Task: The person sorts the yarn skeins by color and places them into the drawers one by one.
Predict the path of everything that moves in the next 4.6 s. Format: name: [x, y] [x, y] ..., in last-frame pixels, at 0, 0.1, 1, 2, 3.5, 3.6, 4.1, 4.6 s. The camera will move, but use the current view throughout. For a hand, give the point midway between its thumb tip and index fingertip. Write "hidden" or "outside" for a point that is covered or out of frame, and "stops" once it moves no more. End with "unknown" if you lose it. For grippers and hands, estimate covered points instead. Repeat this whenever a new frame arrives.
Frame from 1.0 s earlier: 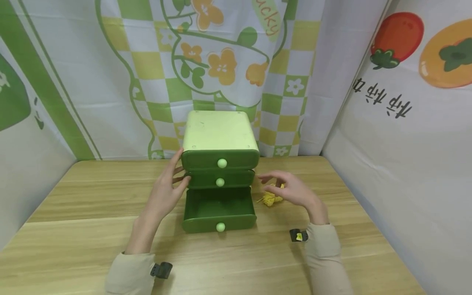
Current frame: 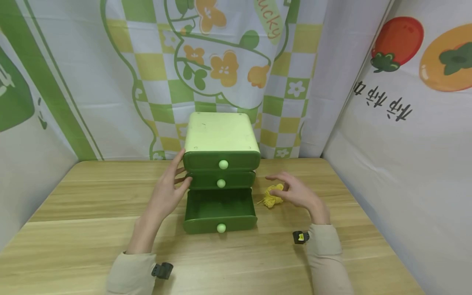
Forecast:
oblong yellow yarn skein: [274, 196] [274, 196] [274, 197] [274, 200] [265, 190] [265, 190] [254, 192] [241, 198]
right hand: [261, 184] [262, 185] [266, 193] [266, 196] [259, 185] [257, 186] [247, 189] [233, 195]

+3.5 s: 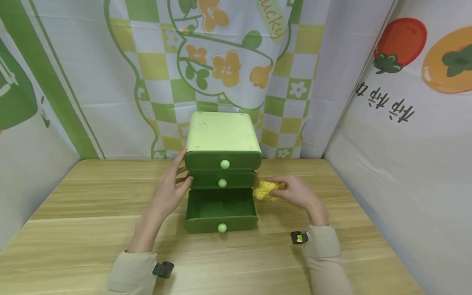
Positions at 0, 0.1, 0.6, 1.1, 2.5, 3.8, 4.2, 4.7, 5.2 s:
oblong yellow yarn skein: [267, 190] [266, 190] [255, 192] [243, 198] [209, 207] stops
right hand: [260, 185] [258, 186] [248, 189] [235, 195] [205, 204] [209, 200] [216, 196] [227, 189] [237, 185]

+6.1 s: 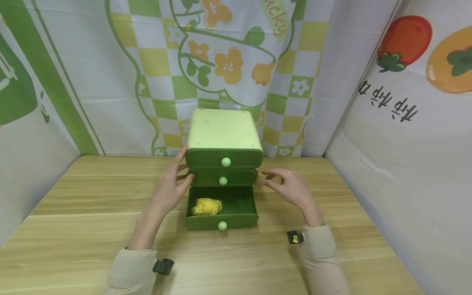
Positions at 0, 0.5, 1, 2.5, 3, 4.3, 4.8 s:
round yellow yarn skein: [300, 195] [300, 195] [300, 195] [301, 194] [300, 192] [280, 184] [269, 183]
right hand: [256, 177] [266, 176] [271, 178] [288, 192] [288, 188] [268, 181] [257, 181]

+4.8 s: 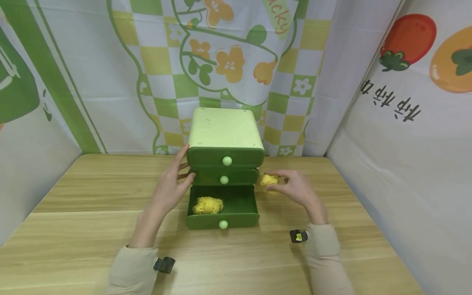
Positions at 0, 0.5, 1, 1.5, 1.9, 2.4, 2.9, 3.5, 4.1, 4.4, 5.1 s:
round yellow yarn skein: [270, 182] [258, 187] [246, 194] [240, 198] [236, 200] [228, 206] stops
right hand: [258, 180] [247, 184] [235, 191] [228, 195] [224, 198] [224, 197] [228, 195] [221, 208] [218, 229] [218, 229] [219, 221]

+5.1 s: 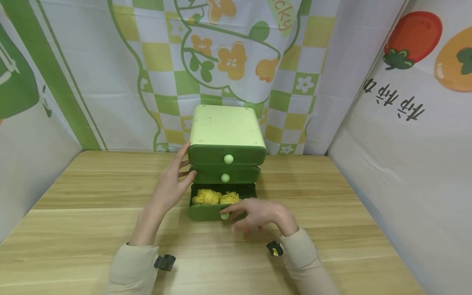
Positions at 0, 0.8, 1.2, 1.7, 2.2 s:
green drawer with round knob: [224, 203] [224, 196] [224, 194] stops
right hand: [220, 220] [220, 205] [221, 203] [224, 199] [225, 198]

